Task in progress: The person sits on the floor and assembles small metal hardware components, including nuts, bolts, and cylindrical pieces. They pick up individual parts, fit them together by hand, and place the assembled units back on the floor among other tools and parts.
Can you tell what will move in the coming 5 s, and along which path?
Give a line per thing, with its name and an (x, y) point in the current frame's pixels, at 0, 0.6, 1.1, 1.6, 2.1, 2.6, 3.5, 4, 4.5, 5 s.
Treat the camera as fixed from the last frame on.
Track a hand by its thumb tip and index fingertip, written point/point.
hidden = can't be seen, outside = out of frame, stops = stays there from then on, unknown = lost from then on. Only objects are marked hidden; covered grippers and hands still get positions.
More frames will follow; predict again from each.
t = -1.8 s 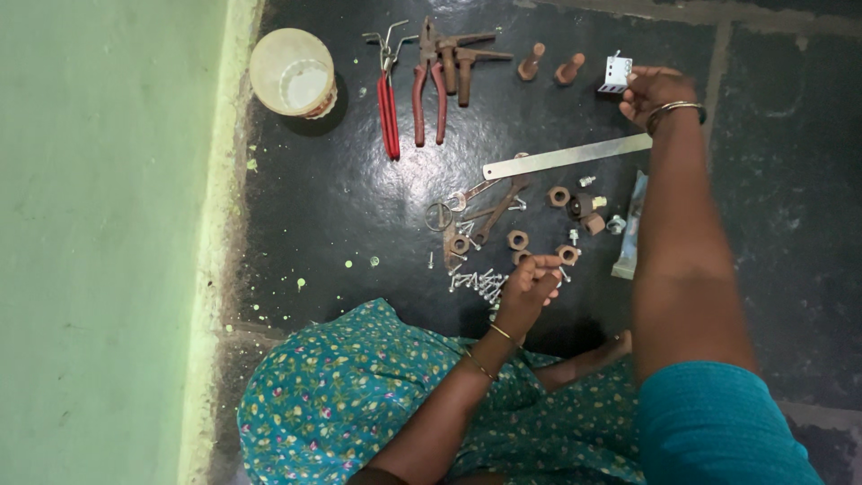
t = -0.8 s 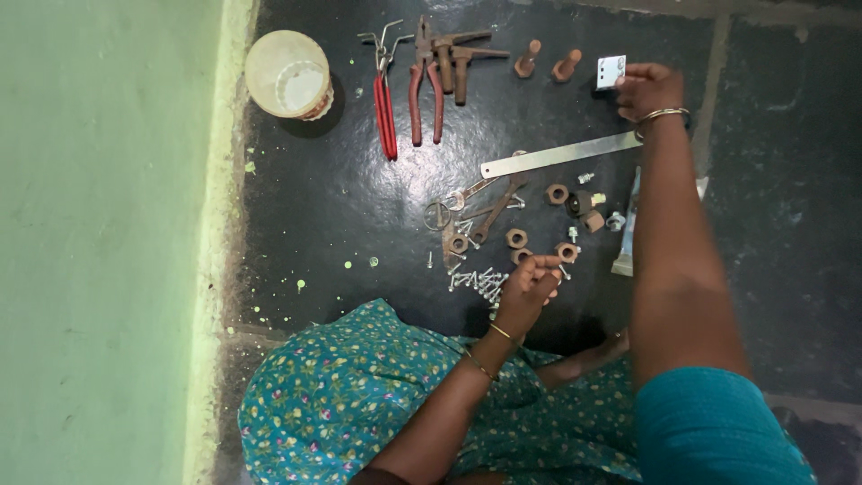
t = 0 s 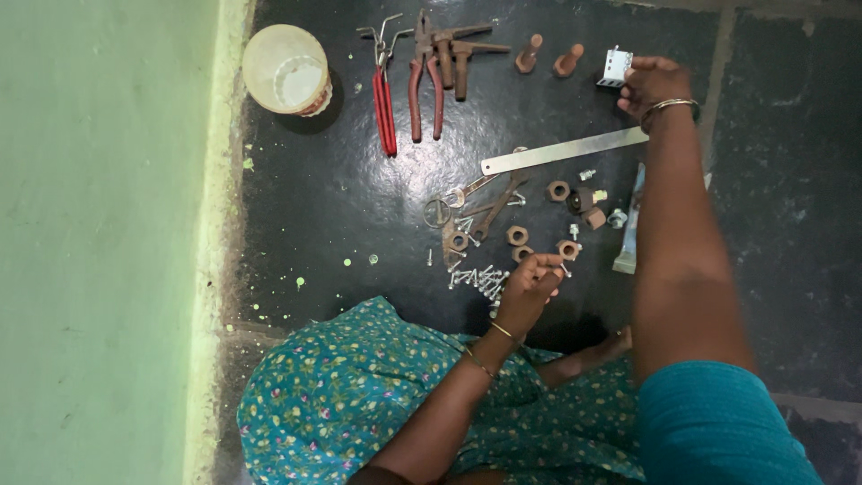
white perforated block: (617, 67) (598, 64) stops
dark cylindrical fitting with brass end: (583, 201) (583, 201) (583, 201) (583, 206) (582, 212) (557, 308) (540, 310) (533, 299) (531, 291) (530, 300)
left hand: (559, 272)/(561, 263) (559, 272)/(561, 262) (561, 274)/(561, 262) (558, 269)/(553, 258) (541, 264)/(533, 249) (542, 307)/(542, 280) (518, 295)/(517, 270) (511, 289)/(512, 267) (508, 284)/(509, 264) (501, 279)/(504, 260)
right hand: (629, 74)/(630, 64) (612, 65)/(604, 56) (626, 97)/(627, 86) (578, 194)/(567, 174) (565, 213)/(575, 183) (575, 284)/(562, 279) (559, 325)/(565, 278) (549, 309)/(554, 272) (541, 310)/(544, 272) (553, 336)/(561, 288)

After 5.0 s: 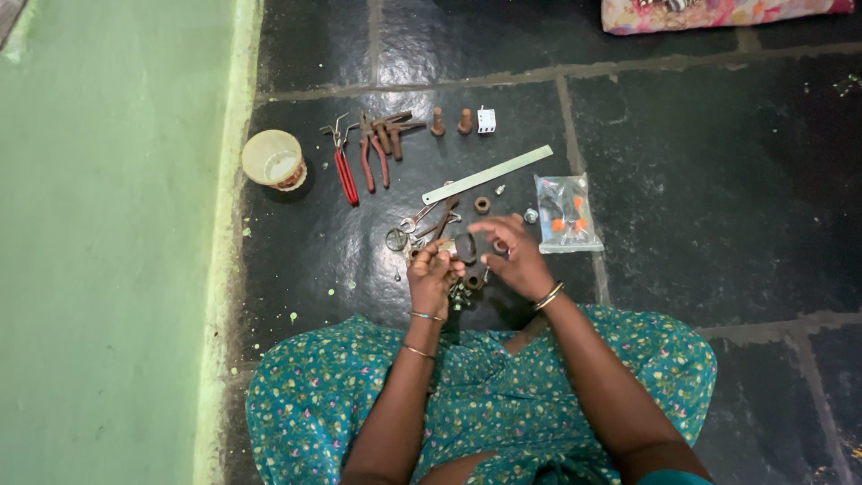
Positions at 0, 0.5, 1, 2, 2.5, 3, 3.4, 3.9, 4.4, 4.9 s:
steel ruler: (488, 174) (488, 174) (488, 174) (488, 174) (488, 174) (497, 177) (486, 186) (482, 229) (391, 243) (398, 239)
dark cylindrical fitting with brass end: (459, 248) (461, 246) (475, 251) (490, 257) stops
left hand: (444, 251)/(446, 242) (446, 251)/(449, 242) (460, 255)/(462, 247) (462, 249)/(460, 241) (449, 212)/(433, 195) (441, 208)/(439, 202) (437, 205)/(438, 210) (431, 228)/(436, 229) (365, 227)/(357, 234) (386, 226)/(387, 233)
right hand: (479, 266)/(475, 230) (475, 265)/(476, 227) (471, 267)/(468, 245) (486, 270)/(493, 253) (487, 268)/(489, 249) (485, 269)/(492, 251) (480, 246)/(492, 208) (503, 228)/(501, 210) (442, 276)/(444, 281) (445, 269)/(446, 283)

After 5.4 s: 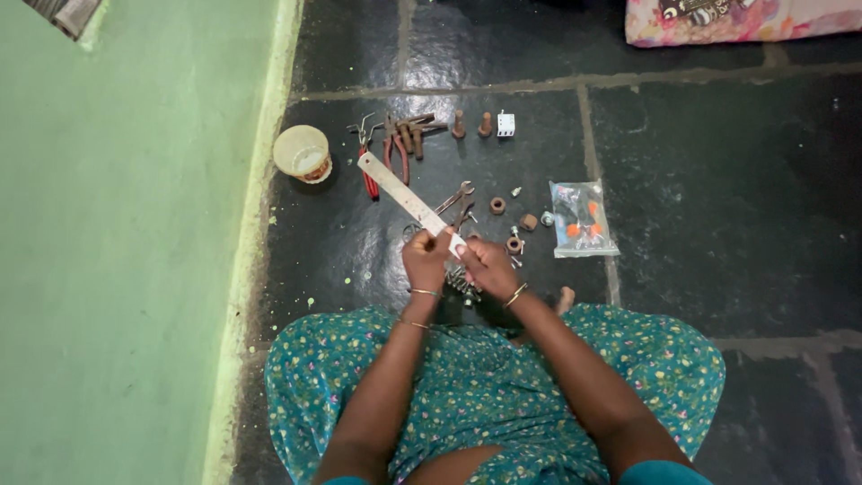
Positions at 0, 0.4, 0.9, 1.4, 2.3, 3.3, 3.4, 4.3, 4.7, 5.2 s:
steel ruler: (419, 210) (391, 213) (406, 200) (358, 155) (364, 179) stops
rusty wrench: (462, 220) (462, 220) (462, 220) (462, 220) (462, 220) (462, 220) (462, 220) (464, 222) (451, 197) (484, 247)
left hand: (449, 230)/(445, 245) (412, 222)/(413, 222) (426, 232)/(430, 233) (365, 191)/(358, 175) (371, 217)/(362, 197) (416, 204)/(415, 196) (437, 217)/(434, 213) (449, 231)/(447, 229) (446, 213)/(454, 206) (480, 279)/(485, 274)
right hand: (461, 250)/(459, 262) (454, 262)/(455, 279) (450, 271)/(452, 284) (444, 304)/(445, 300) (447, 312)/(449, 305) (449, 311)/(451, 303) (450, 311)/(452, 304) (451, 313)/(451, 306) (446, 293)/(446, 290) (481, 245)/(474, 247)

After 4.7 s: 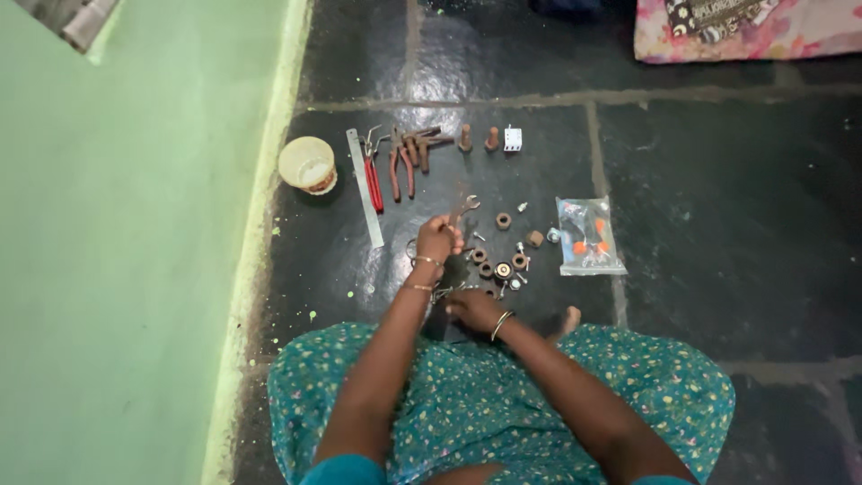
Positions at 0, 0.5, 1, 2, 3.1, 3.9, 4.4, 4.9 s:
dark cylindrical fitting with brass end: (502, 271) (502, 271) (502, 271) (459, 266) (429, 255) (444, 249) (442, 257) (437, 256)
rusty wrench: (457, 212) (490, 263) (529, 239) (483, 258) (483, 262) (501, 262) (483, 271) (490, 268)
left hand: (451, 228)/(459, 221) (486, 297)/(490, 291) (461, 275)/(463, 270) (469, 273)/(461, 256) (446, 258)/(425, 242) (440, 252)/(444, 238) (424, 253)/(450, 236) (418, 251)/(436, 233)
right hand: (450, 309)/(449, 305) (487, 262)/(480, 264) (525, 250)/(524, 233) (481, 260)/(470, 265) (487, 277)/(476, 262) (487, 272)/(484, 258) (472, 281)/(470, 272) (476, 275)/(479, 270)

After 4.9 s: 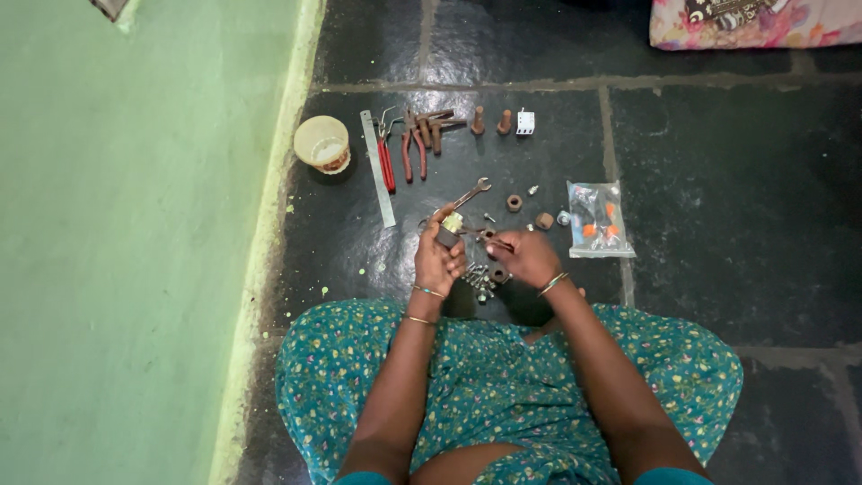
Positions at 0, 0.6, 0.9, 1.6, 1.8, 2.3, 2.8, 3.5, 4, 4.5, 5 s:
dark cylindrical fitting with brass end: (450, 229) (461, 231) (476, 243) (443, 225) (446, 226) (453, 226) (455, 224) (451, 229) (461, 236) (474, 243) (467, 241)
rusty wrench: (501, 244) (502, 245) (496, 250) (496, 257) (498, 239) (494, 220) (495, 221) (493, 229) (494, 227) (496, 211) (485, 224)
left hand: (432, 221)/(451, 206) (451, 228)/(464, 209) (460, 230)/(478, 213) (427, 220)/(441, 203) (432, 220)/(443, 203) (457, 229)/(441, 209) (461, 229)/(446, 208) (435, 222)/(456, 225) (450, 228)/(468, 216) (462, 230)/(475, 220) (458, 229)/(472, 218)
right hand: (488, 248)/(491, 244) (492, 249)/(498, 248) (503, 258)/(501, 253) (488, 258)/(499, 262) (491, 235)/(488, 237) (498, 227)/(502, 216) (507, 229)/(505, 222) (493, 237)/(493, 226) (493, 229)/(489, 228) (483, 243)/(482, 234) (485, 234)/(483, 241)

